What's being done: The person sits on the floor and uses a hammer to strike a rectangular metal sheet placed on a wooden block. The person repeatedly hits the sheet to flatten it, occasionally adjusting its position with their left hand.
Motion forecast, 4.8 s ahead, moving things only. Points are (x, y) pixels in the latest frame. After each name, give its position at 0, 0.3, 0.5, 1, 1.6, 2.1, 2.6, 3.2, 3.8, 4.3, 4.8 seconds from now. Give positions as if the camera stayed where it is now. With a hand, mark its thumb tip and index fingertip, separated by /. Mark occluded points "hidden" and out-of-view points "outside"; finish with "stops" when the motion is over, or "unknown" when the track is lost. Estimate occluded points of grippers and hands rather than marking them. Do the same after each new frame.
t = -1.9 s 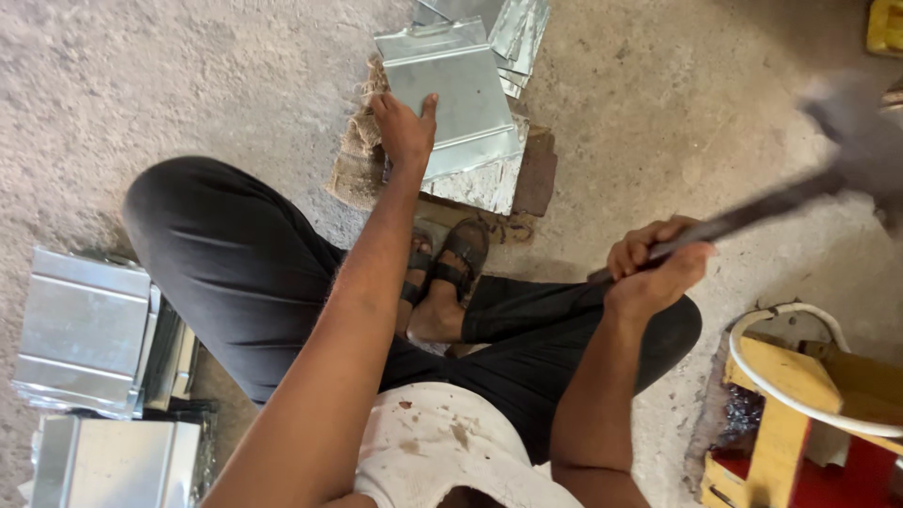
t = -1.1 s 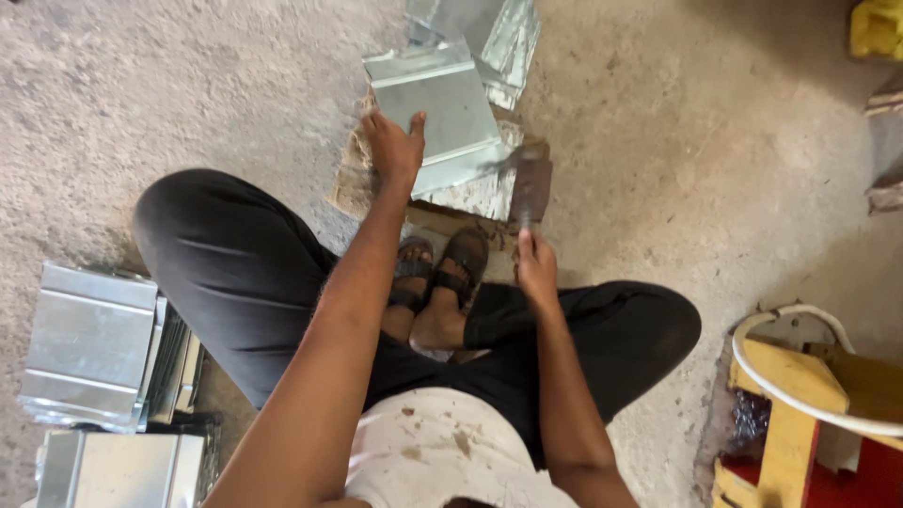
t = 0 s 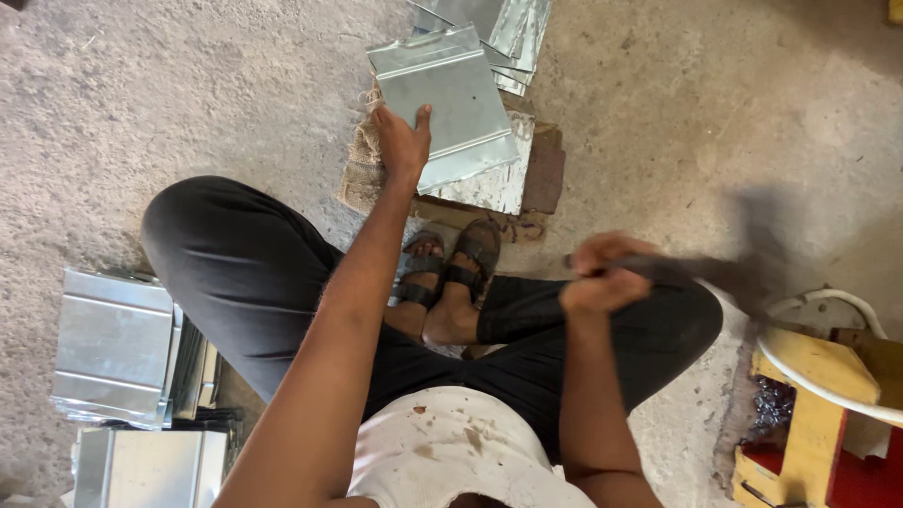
ball-peen hammer: (705, 271) (602, 165) (748, 229) (812, 294) (753, 179) (596, 164) (506, 197) (503, 205) (529, 210) (755, 345) (785, 308)
ribbed metal sheet with small hole: (443, 107) (445, 108) (445, 108) (449, 106) (459, 105) (455, 99) (460, 98) (465, 101) (465, 101) (467, 105) (473, 103)
left hand: (431, 107)/(393, 109) (429, 105)/(388, 102) (429, 107)/(389, 104) (433, 106)/(399, 107) (441, 104)/(407, 107) (439, 99)/(404, 103) (444, 100)/(409, 106) (448, 103)/(413, 106) stops
right hand: (624, 277)/(602, 257) (594, 236)/(567, 241) (649, 263)/(622, 248) (760, 303)/(721, 278) (681, 264)/(638, 238) (591, 244)/(569, 258) (534, 251)/(525, 262) (534, 255)/(528, 266) (536, 261)/(532, 269) (623, 310)/(611, 282) (671, 325)/(642, 288)

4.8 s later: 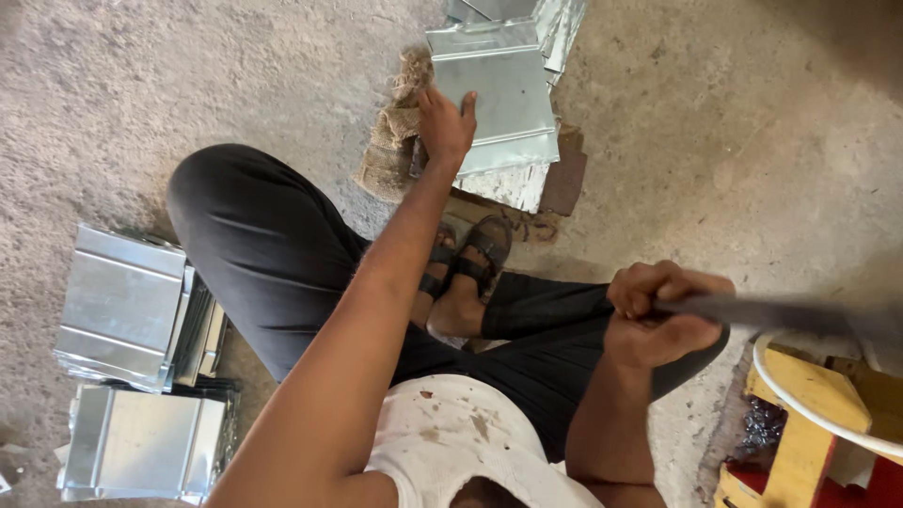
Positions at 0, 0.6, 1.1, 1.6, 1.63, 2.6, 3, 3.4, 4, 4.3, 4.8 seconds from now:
ball-peen hammer: (797, 316) (763, 291) (634, 183) (518, 186) (534, 181) (497, 205) (499, 204) (515, 207) (590, 186) (563, 181) (563, 192)
ribbed metal sheet with small hole: (492, 96) (493, 94) (489, 98) (492, 95) (492, 97) (494, 88) (492, 92) (482, 95) (467, 101) (460, 85) (470, 68)
left hand: (474, 92)/(435, 89) (473, 90)/(438, 90) (468, 94)/(430, 88) (470, 91)/(435, 90) (469, 91)/(435, 90) (458, 87)/(442, 90) (454, 91)/(439, 94) (447, 92)/(431, 97) (445, 101)/(413, 99) (438, 94)/(400, 86) (448, 102)/(429, 79)
right hand: (684, 326)/(655, 289) (637, 318)/(605, 290) (596, 270)/(570, 276) (527, 257)/(521, 268) (541, 258)/(530, 271) (510, 259)/(507, 270) (514, 260)/(507, 272) (533, 256)/(530, 260) (569, 248)/(553, 264) (549, 231)/(535, 244) (561, 232)/(541, 246)

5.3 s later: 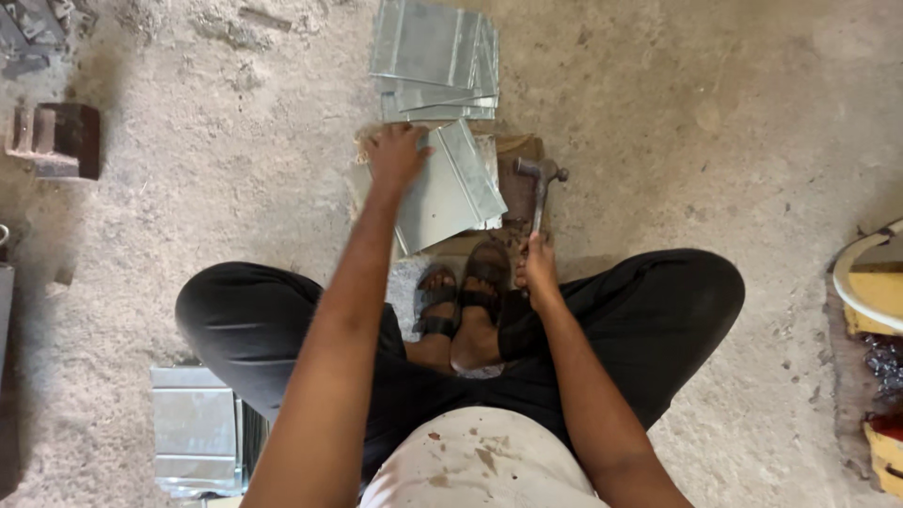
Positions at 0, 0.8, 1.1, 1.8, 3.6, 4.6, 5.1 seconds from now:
ball-peen hammer: (540, 202) (537, 196) (480, 187) (559, 177) (494, 187) (699, 107) (497, 165)
ribbed metal sheet with small hole: (430, 188) (405, 178) (381, 145) (390, 149) (394, 155) (393, 163) (389, 168)
left hand: (429, 146)/(419, 129) (362, 175)/(339, 168) (315, 150)/(307, 135) (358, 141)/(312, 136) (358, 147)/(323, 149) (358, 152)/(329, 160) (354, 155)/(327, 163)
right hand: (538, 232)/(524, 250) (527, 237)/(526, 248) (493, 239)/(495, 234) (525, 243)/(527, 257) (496, 240)/(500, 250) (633, 202)/(613, 193) (515, 212)/(508, 232)

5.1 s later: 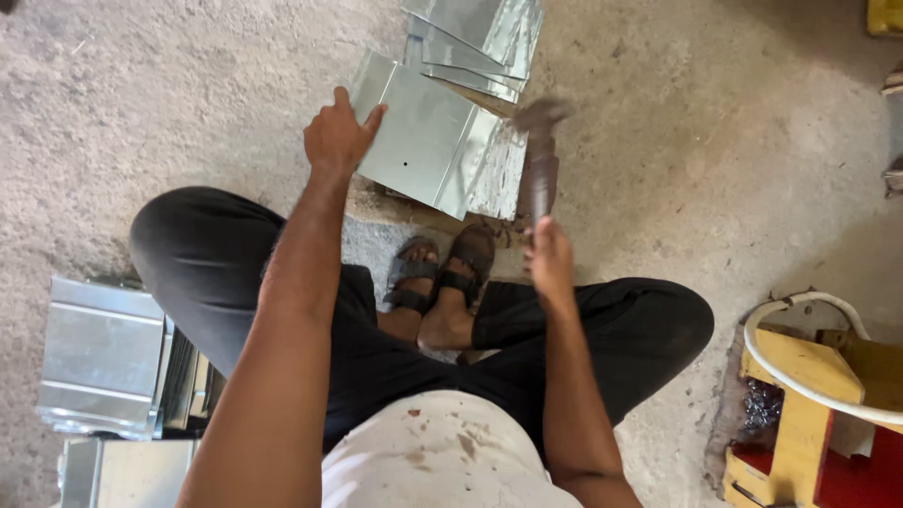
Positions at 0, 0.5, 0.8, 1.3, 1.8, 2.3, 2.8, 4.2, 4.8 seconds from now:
ball-peen hammer: (542, 165) (557, 175) (711, 126) (647, 144) (511, 171) (583, 176) (588, 187) (528, 153) (535, 176)
ribbed metal sheet with small hole: (418, 133) (420, 141) (421, 147) (418, 147) (415, 151) stops
left hand: (385, 109)/(348, 107) (390, 116)/(353, 109) (391, 120)/(354, 114) (391, 123)/(347, 126) (392, 124)/(345, 134) (390, 126)/(345, 138) (398, 131)/(352, 144) (393, 128)/(349, 145) (391, 126)/(351, 142)
right hand: (550, 219)/(531, 235) (553, 230)/(548, 232) (642, 209)/(611, 217) (614, 227)/(586, 232) (534, 220)/(527, 236) (550, 230)/(543, 234) (553, 244)/(543, 243) (531, 202)/(529, 212) (537, 229)/(535, 246)

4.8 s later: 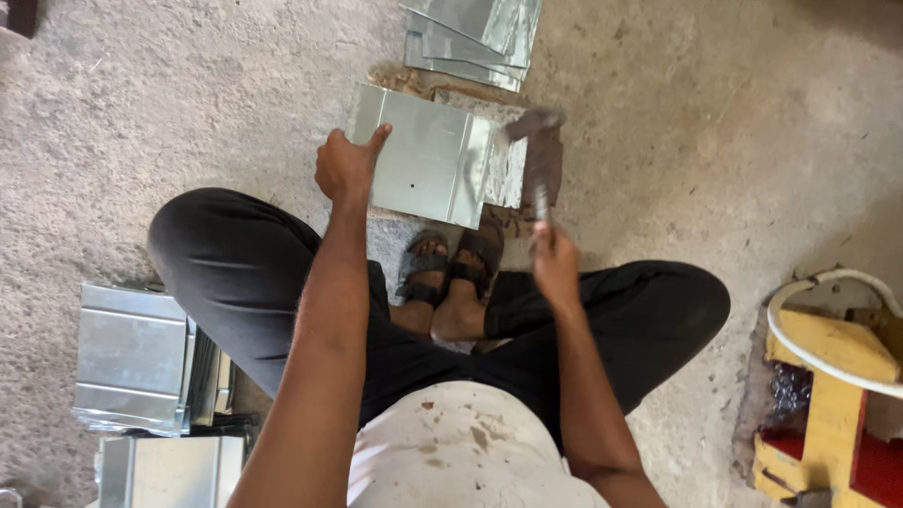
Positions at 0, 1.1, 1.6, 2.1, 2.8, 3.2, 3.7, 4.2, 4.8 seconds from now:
ball-peen hammer: (538, 169) (546, 166) (511, 189) (565, 172) (516, 190) (617, 194) (654, 185) (561, 186) (521, 190)
right hand: (541, 222)/(540, 240) (548, 226)/(541, 239) (530, 235)/(528, 253) (555, 233)/(542, 246) (532, 242)/(526, 261) (571, 258)/(554, 270) (593, 253)/(569, 262) (547, 244)/(538, 262) (538, 243)/(534, 259)

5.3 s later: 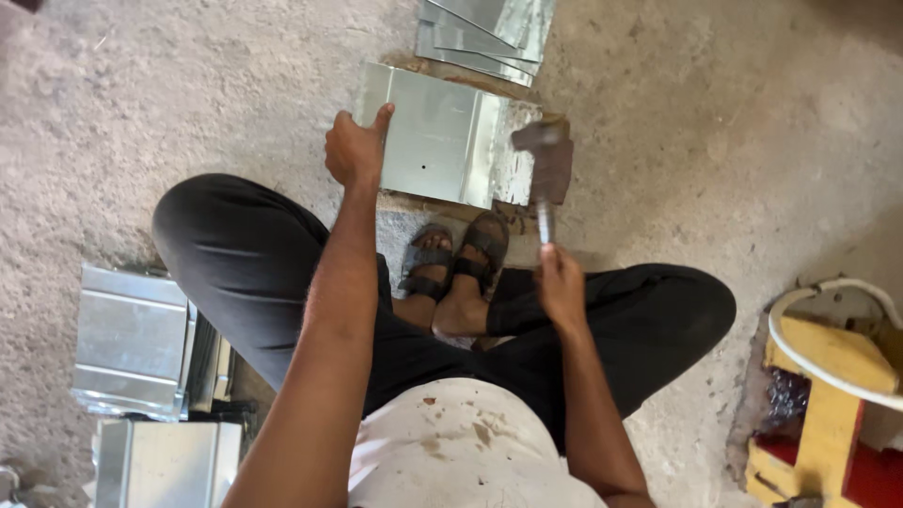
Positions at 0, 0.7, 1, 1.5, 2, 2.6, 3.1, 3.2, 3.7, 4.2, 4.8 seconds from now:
ball-peen hammer: (543, 183) (644, 189) (521, 190) (514, 192) (515, 198) (547, 174) (543, 164) (544, 171) (529, 153) (518, 163) (557, 169)
ribbed metal sheet with small hole: (429, 134) (428, 126) (423, 127) (418, 121) (417, 117) (420, 124) (420, 123) (422, 123) (420, 119) (419, 113) (426, 114)
left hand: (394, 105)/(357, 125) (390, 100)/(350, 118) (384, 98)/(350, 121) (378, 94)/(346, 117) (379, 93)/(342, 114) (381, 98)/(345, 120) (380, 99)/(344, 121) (380, 101)/(344, 121) (378, 94)/(342, 115) (372, 95)/(336, 102) (371, 96)/(360, 96)
right hand: (548, 242)/(541, 267) (589, 259)/(567, 272) (541, 246)/(533, 265) (531, 245)/(525, 267) (534, 252)/(525, 274) (550, 234)/(538, 257) (541, 231)/(534, 250) (540, 229)/(534, 247) (538, 209)/(534, 228) (529, 211)/(523, 230) (551, 203)/(538, 213)

